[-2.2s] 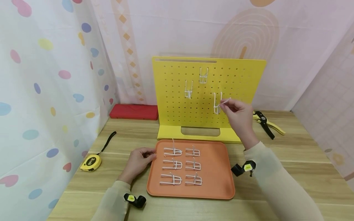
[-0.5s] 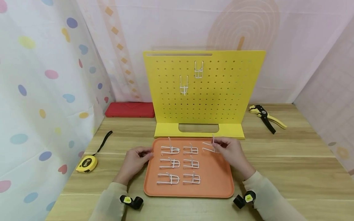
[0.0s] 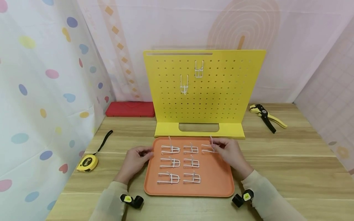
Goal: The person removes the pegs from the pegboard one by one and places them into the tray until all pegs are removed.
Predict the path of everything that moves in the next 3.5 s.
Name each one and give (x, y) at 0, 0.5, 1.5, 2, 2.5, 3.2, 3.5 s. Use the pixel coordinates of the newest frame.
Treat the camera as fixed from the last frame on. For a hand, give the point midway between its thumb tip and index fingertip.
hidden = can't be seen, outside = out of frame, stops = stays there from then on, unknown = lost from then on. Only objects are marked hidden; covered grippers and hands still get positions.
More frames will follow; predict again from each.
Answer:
right hand: (202, 142) (202, 143) (202, 143) (202, 144) (202, 142) (205, 108) (200, 90)

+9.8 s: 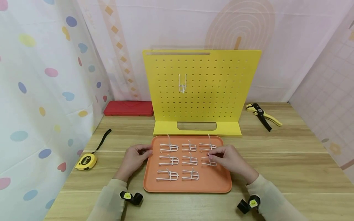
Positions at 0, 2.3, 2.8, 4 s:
right hand: (199, 156) (198, 156) (204, 148) (177, 94)

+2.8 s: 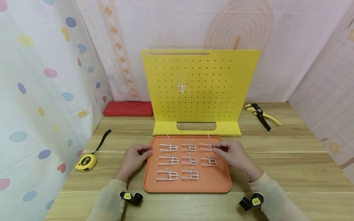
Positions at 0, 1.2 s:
right hand: (203, 148) (177, 94)

